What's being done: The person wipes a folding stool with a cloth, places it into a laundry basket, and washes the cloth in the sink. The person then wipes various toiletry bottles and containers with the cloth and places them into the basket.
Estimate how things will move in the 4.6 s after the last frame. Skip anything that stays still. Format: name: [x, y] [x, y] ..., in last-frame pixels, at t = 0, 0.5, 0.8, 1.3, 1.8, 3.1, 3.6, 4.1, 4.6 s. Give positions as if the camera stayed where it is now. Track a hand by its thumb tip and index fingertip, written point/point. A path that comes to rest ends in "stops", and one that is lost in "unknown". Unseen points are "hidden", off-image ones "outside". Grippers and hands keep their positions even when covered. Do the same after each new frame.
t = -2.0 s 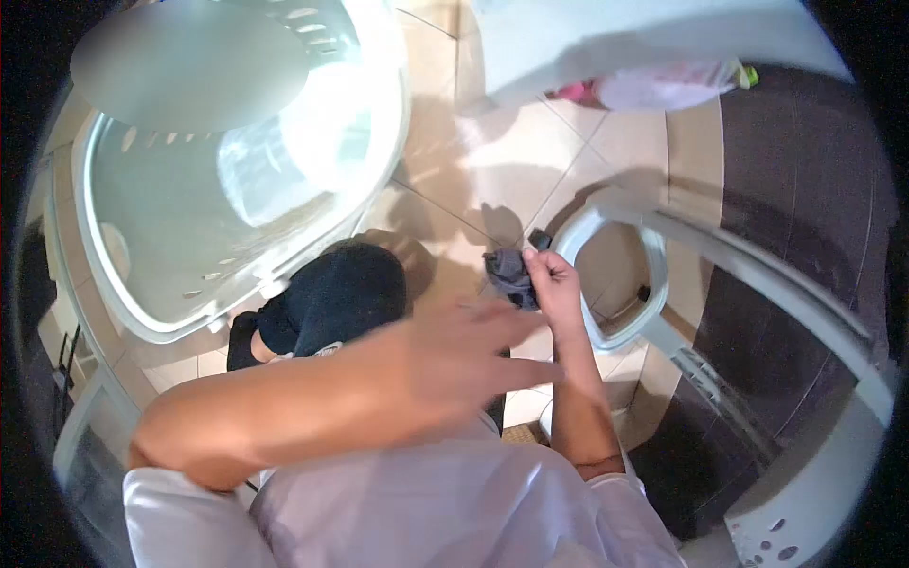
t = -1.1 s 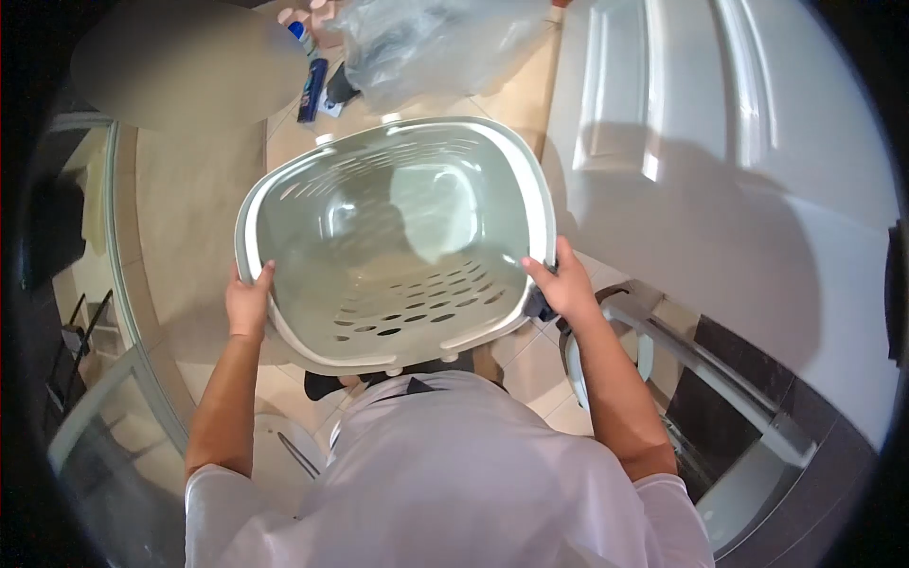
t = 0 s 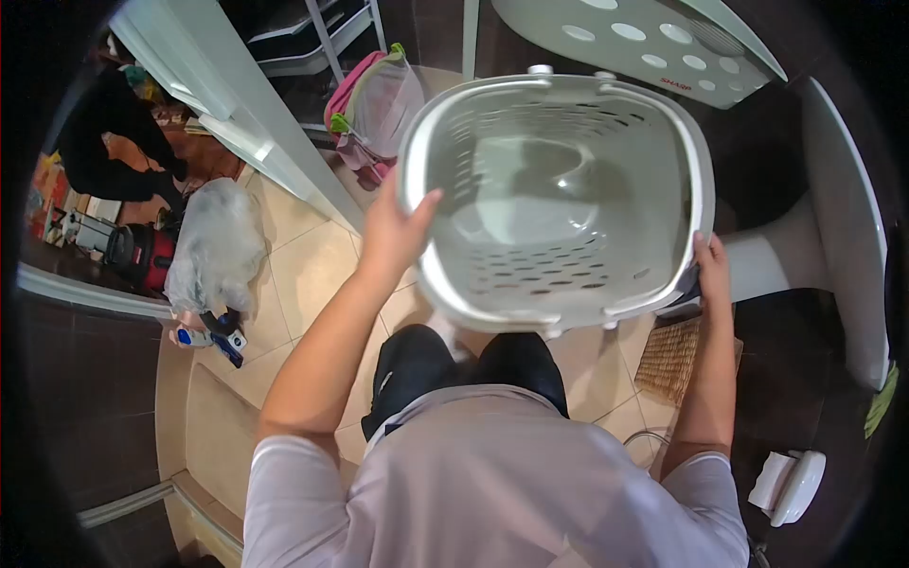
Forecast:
pale green laundry basket: [557, 202] [582, 152] [565, 135] [564, 143] [557, 142] [552, 155] [561, 146] stops
dark grey cloth: [682, 301] [683, 242] [672, 219] [670, 199] [663, 204] [670, 216] [648, 254] [614, 356] [685, 357]
pink folding stool with mesh: [375, 111] [375, 111] [375, 111] [375, 111] [375, 111] [373, 126] [400, 181] [411, 255] [506, 271]
left hand: [437, 188]/[412, 160] [492, 97]/[473, 94] [481, 95]/[458, 87] [476, 97]/[459, 96] [468, 90]/[470, 102] [355, 138]/[329, 138] [358, 184]/[341, 172] [346, 261]/[334, 226] [464, 255]/[466, 223]
right hand: [698, 230]/[689, 227] [701, 177]/[695, 177] [680, 153]/[676, 157] [675, 152]/[675, 148] [680, 153]/[680, 153] [687, 168]/[686, 169] [691, 228]/[678, 230] [621, 338]/[635, 328] [726, 342]/[727, 326]

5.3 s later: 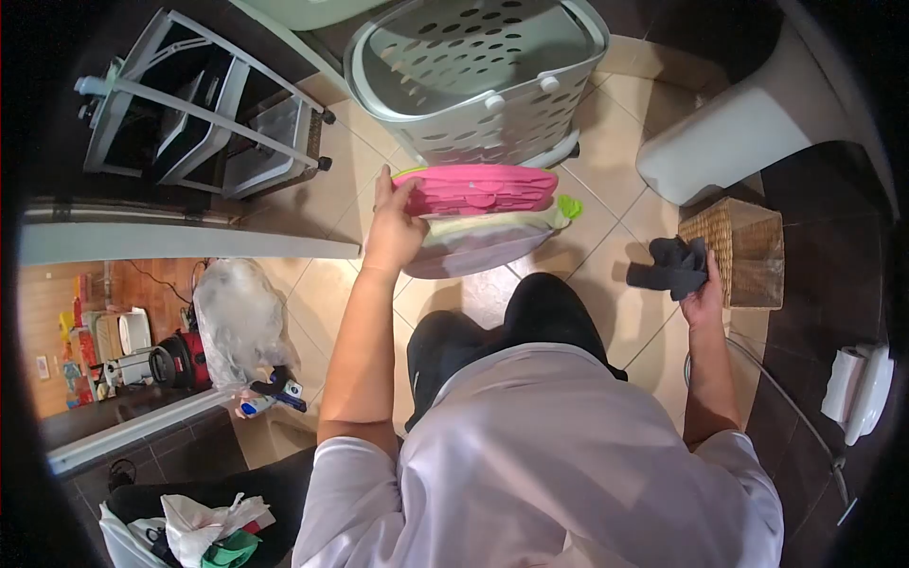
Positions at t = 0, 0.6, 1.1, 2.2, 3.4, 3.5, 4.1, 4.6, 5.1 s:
dark grey cloth: [670, 268] [445, 184] [480, 146] [487, 161] [493, 187] [526, 194] [450, 193] [379, 234] [412, 228]
pink folding stool with mesh: [480, 216] [470, 230] [460, 223] [465, 232] [452, 237] [448, 246] [423, 253] [411, 256] [409, 259]
left hand: [416, 215]/[419, 177] [433, 221]/[433, 191] [430, 290]/[429, 260] [406, 168]/[406, 179] [369, 184]/[376, 194] [349, 204]/[362, 207] [332, 231]/[346, 226] [333, 229]/[348, 224] [326, 237]/[341, 233]
right hand: [704, 250]/[692, 238] [463, 200]/[441, 164] [488, 151]/[480, 117] [505, 162]/[492, 134] [509, 185]/[500, 165] [527, 184]/[525, 160] [460, 177]/[455, 153] [399, 242]/[377, 233] [426, 216]/[406, 200]

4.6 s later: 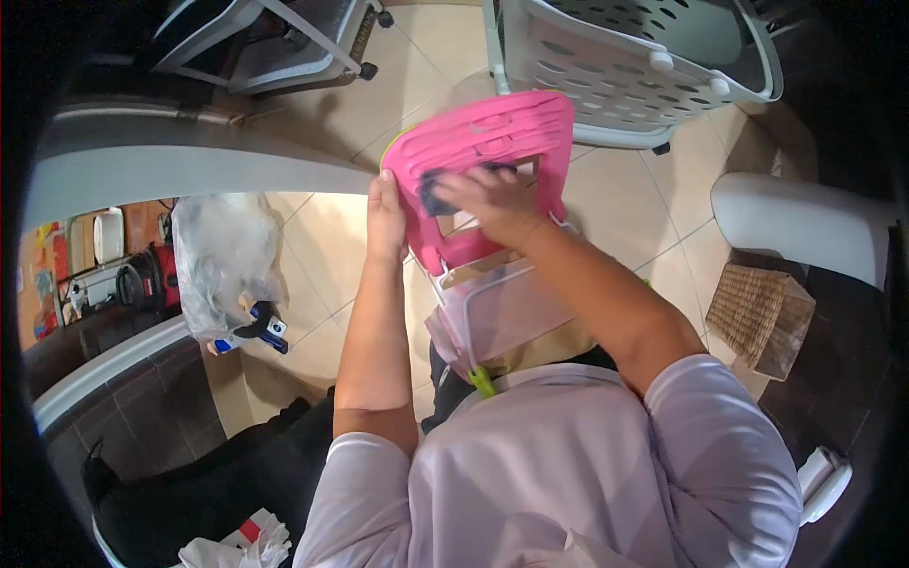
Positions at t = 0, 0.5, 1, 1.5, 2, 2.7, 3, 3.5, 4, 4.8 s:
dark grey cloth: [447, 189] [492, 194] [546, 194] [460, 245] [415, 226] [401, 254] [391, 206] [389, 183] [425, 160] [397, 186]
left hand: [385, 167]/[404, 163] [372, 176]/[391, 173] [373, 179]/[393, 177] [376, 175]/[395, 179] [383, 167]/[405, 168] [364, 166]/[405, 169] [355, 168]/[405, 170] [379, 170]/[407, 167] [379, 173]/[403, 170] [367, 173]/[407, 165]
right hand: [472, 207]/[446, 188] [511, 183]/[496, 156] [551, 216]/[555, 186] [478, 252]/[463, 238] [429, 235]/[407, 222] [417, 243]/[407, 236] [421, 199]/[400, 187] [423, 192]/[386, 168] [452, 179]/[436, 141] [439, 192]/[406, 162]

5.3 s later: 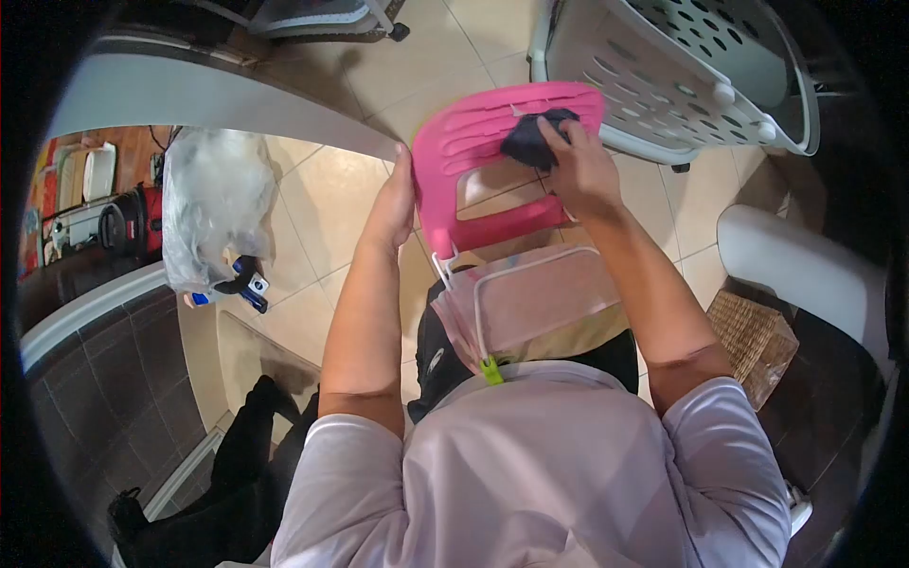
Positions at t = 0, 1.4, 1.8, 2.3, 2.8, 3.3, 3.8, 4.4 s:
dark grey cloth: [535, 138] [540, 121] [527, 129] [524, 116] [604, 120] [595, 130] [593, 169] [579, 158]
pink folding stool with mesh: [511, 227] [520, 227] [523, 225] [528, 220] [528, 220] [523, 216] stops
left hand: [399, 139]/[438, 150] [408, 129]/[437, 130] [422, 127]/[444, 129] [423, 133]/[444, 133] [419, 133]/[439, 128] [417, 122]/[436, 120] [404, 121]/[422, 118] [410, 120]/[430, 118]
right hand: [547, 158]/[537, 120] [551, 120]/[537, 82] [552, 153]/[530, 120] [553, 150]/[529, 111] [602, 136]/[611, 106] [601, 128]/[608, 102] [589, 190]/[592, 167] [561, 194]/[548, 173]

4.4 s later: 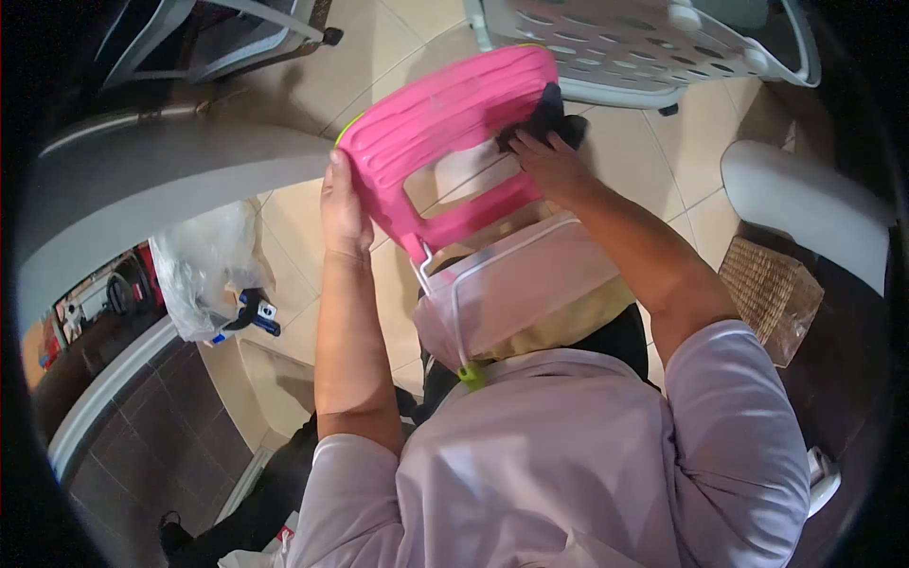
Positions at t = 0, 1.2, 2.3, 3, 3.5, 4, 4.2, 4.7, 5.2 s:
dark grey cloth: [544, 125] [471, 218] [397, 208] [677, 278] [645, 305] [607, 267] [582, 248] [523, 252] [645, 177]
pink folding stool with mesh: [476, 216] [463, 221] [461, 214] [527, 271] [540, 250] [508, 207] [498, 188] [463, 193] [522, 242]
left hand: [331, 146]/[359, 132] [334, 135]/[360, 131] [339, 138]/[367, 136] [393, 251]/[405, 226] [539, 368]/[547, 311] [534, 280]/[526, 236] [524, 243]/[505, 206] [434, 218]/[426, 198] [409, 329]/[429, 299]
right hand: [531, 169]/[513, 148] [494, 238]/[482, 241] [410, 251]/[399, 244] [683, 253]/[675, 252] [649, 263]/[629, 270] [608, 216]/[583, 226] [582, 202]/[561, 203] [497, 226]/[498, 207] [696, 132]/[672, 117]

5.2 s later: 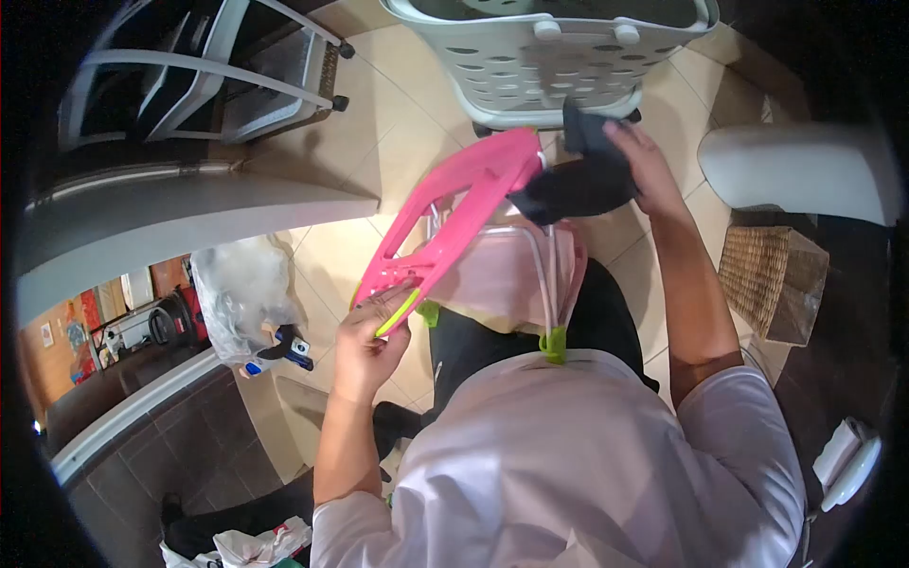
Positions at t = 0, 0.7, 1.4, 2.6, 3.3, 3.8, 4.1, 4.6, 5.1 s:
dark grey cloth: [579, 173] [489, 309] [564, 279] [446, 150] [379, 129] [552, 194] [578, 222] [630, 287] [773, 308]
pink folding stool with mesh: [476, 241] [452, 243] [453, 247] [426, 220] [446, 265] [457, 259] [525, 300] [457, 175] [610, 95]
left hand: [395, 317]/[406, 289] [445, 328]/[406, 285] [427, 293]/[394, 266] [420, 275]/[385, 237] [398, 335]/[365, 292] [410, 334]/[378, 286] [434, 376]/[426, 362] [358, 363]/[293, 286] [365, 70]/[380, 49]
right hand: [611, 121]/[593, 116] [466, 313]/[447, 277] [562, 273]/[548, 264] [413, 225]/[393, 211] [400, 167]/[375, 132] [549, 163]/[538, 168] [633, 192]/[615, 192] [647, 234]/[628, 229] [818, 214]/[795, 185]

